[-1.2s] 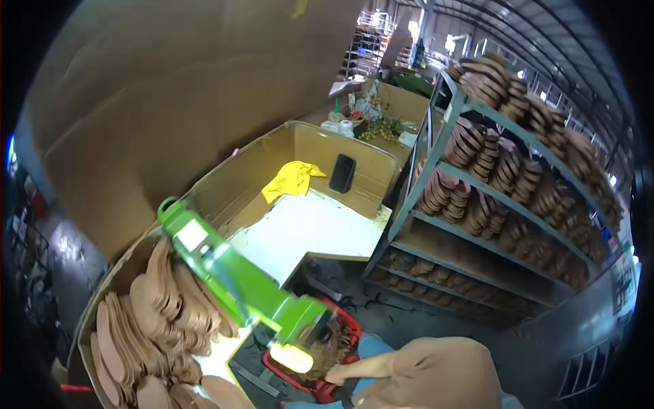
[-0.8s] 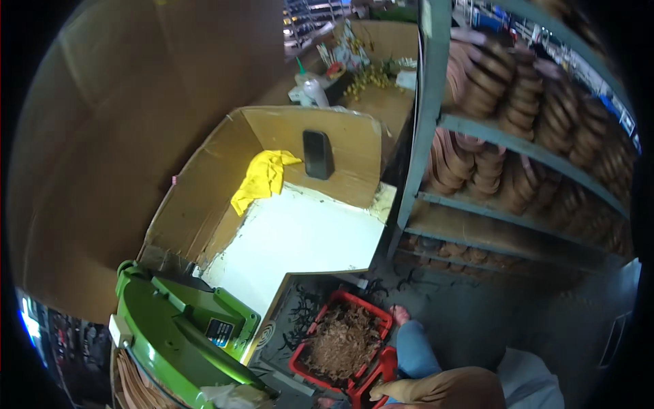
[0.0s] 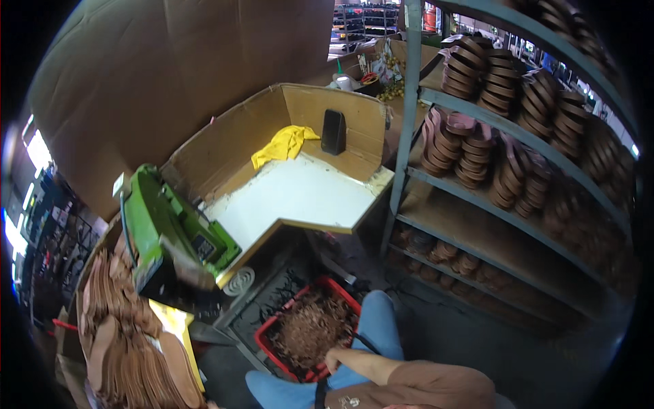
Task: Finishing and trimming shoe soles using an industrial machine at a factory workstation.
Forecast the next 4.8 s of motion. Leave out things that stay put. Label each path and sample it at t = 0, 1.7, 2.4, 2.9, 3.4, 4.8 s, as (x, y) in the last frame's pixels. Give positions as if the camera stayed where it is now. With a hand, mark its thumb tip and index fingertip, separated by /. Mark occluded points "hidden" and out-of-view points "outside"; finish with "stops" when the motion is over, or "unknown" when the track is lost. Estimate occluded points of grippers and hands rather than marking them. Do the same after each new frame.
red plastic basket of trimmings: (312, 331) (191, 348) stops
brown shoe sole: (179, 368) (272, 359) (267, 342) (271, 303) (240, 341) (279, 319)
left hand: (195, 378)/(187, 375) (247, 368)/(237, 362) (252, 327)/(250, 318) (243, 328)/(239, 319) (208, 357)/(207, 349) (234, 341)/(230, 336)
right hand: (332, 373)/(335, 369) (307, 356)/(296, 326) (320, 373)/(314, 362) (301, 256)/(300, 250) (263, 288)/(258, 280) (301, 273)/(303, 270)

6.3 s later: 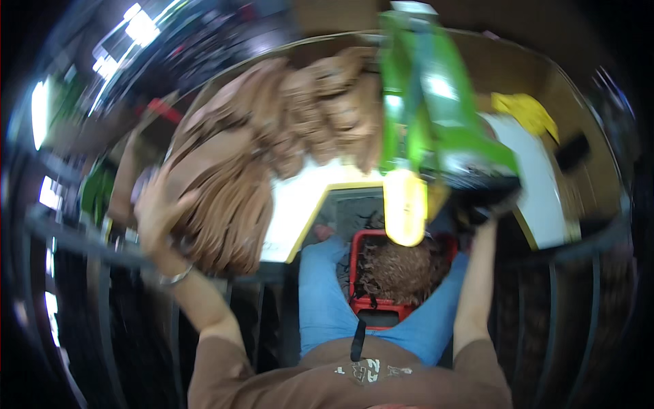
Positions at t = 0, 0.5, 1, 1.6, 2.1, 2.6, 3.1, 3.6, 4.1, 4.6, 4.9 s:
brown shoe sole: (445, 187) (468, 141) stops
brown shoe sole: (204, 160) (225, 211) (427, 286) (442, 288) (432, 286) (435, 295) (470, 272) (428, 265) (396, 284) (419, 292) (450, 287)
left hand: (187, 191)/(167, 163) (189, 246)/(159, 209) (435, 274)/(433, 260) (441, 268)/(441, 256) (433, 269)/(427, 248) (425, 277)/(418, 256) (431, 263)/(428, 249) (381, 262)/(382, 247) (361, 308)/(366, 294) (416, 263)/(416, 254) (421, 263)/(421, 250)
right hand: (500, 181)/(500, 173) (436, 261)/(440, 241) (407, 319)/(413, 301) (416, 336)/(418, 322) (391, 329)/(395, 315) (427, 338)/(429, 327) (511, 279)/(514, 270) (490, 246)/(489, 231) (427, 248)/(437, 225) (407, 331)/(413, 317) (489, 312)/(494, 303)

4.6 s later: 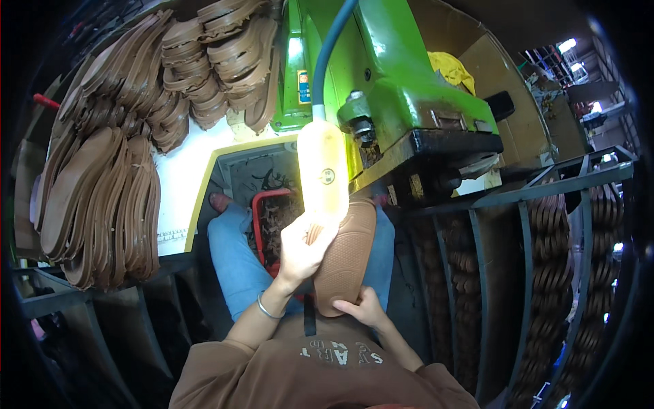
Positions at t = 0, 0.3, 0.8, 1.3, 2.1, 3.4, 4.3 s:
brown shoe sole: (343, 258) (381, 242) (324, 226) (316, 250) (394, 233) (432, 159) (443, 94)
left hand: (335, 228)/(334, 217) (342, 228)/(339, 213) (277, 221)/(278, 202) (280, 279)/(275, 267) (343, 229)/(338, 209) (205, 60)/(194, 46) (255, 288)/(225, 209)
right hand: (340, 301)/(341, 283) (425, 268)/(428, 258) (403, 192)/(402, 173) (329, 209)/(340, 185) (439, 234)/(441, 227) (411, 184)/(419, 171) (349, 261)/(336, 241)

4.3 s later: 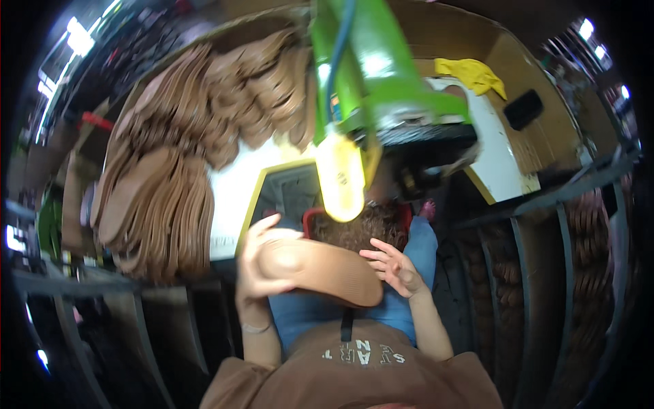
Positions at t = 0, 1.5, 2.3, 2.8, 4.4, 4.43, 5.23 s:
brown shoe sole: (321, 270) (384, 263) (398, 229) (345, 252) (360, 254) (364, 251) (400, 232)
left hand: (292, 286)/(269, 218) (381, 241)/(373, 225) (347, 231)/(344, 219) (290, 273)/(290, 266) (349, 248)/(345, 235) (358, 238)/(354, 226) (369, 234)/(360, 221)
right hand: (385, 268)/(375, 251) (368, 313)/(368, 298) (458, 210)/(460, 198) (394, 225)/(398, 206) (391, 219)/(396, 212) (397, 219)/(403, 211) (455, 219)/(457, 214)

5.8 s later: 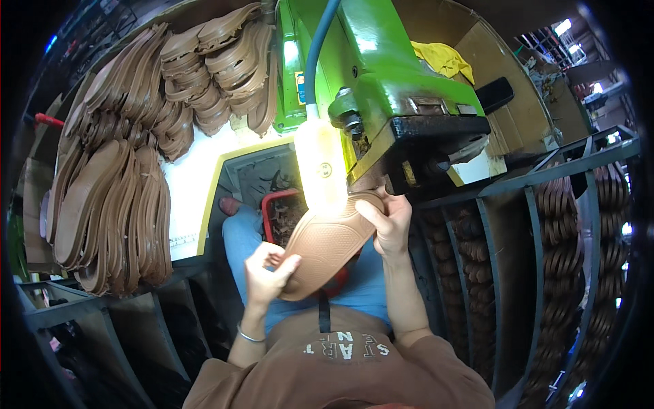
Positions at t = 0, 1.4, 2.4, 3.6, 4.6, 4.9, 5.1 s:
brown shoe sole: (327, 246) (307, 226) (460, 106) hidden hidden hidden hidden
brown shoe sole: (229, 26) (229, 26) (218, 27) (368, 252) (404, 219) (376, 215) (347, 221)
left hand: (298, 258)/(285, 257) (251, 225)/(244, 206) (227, 44)/(196, 30) (371, 240)/(369, 226) (361, 227)/(356, 207) (329, 224)/(327, 211) (299, 228)/(297, 207)
right hand: (362, 202)/(373, 193) (378, 199)/(379, 169) (488, 140)/(497, 141) (349, 288)/(352, 269) (454, 200)/(457, 191) (431, 174)/(433, 152) (413, 183)/(412, 165)

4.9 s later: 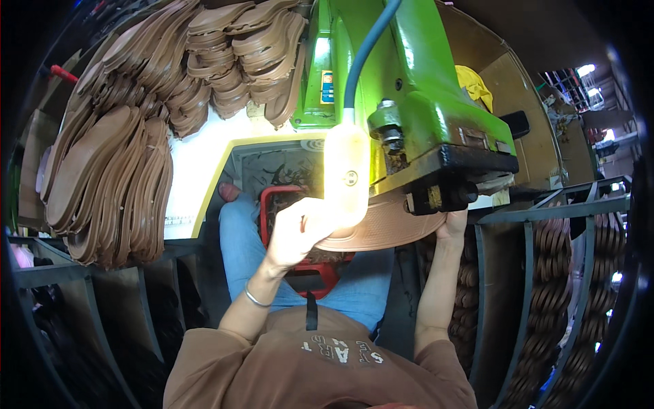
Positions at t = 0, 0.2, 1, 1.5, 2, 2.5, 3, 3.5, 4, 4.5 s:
brown shoe sole: (378, 225) (348, 227) (326, 250) (320, 240) (346, 253) (380, 258) (388, 242) (399, 253) (364, 235) (317, 251)
left hand: (333, 228)/(333, 214) (302, 227)/(303, 206) (290, 272)/(287, 258) (286, 241)/(272, 226) (361, 220)/(358, 213) (349, 228)/(346, 210) (360, 224)/(356, 211) (363, 218)/(360, 214) (314, 226)/(310, 211) (272, 270)/(266, 268)
right hand: (439, 193)/(444, 172) (421, 200)/(421, 182) (362, 215)/(371, 187) (378, 212)/(382, 190) (371, 213)/(378, 200) (410, 303)/(411, 291) (433, 261)/(432, 251) (428, 282)/(428, 270) (434, 209)/(434, 201) (348, 217)/(359, 190)

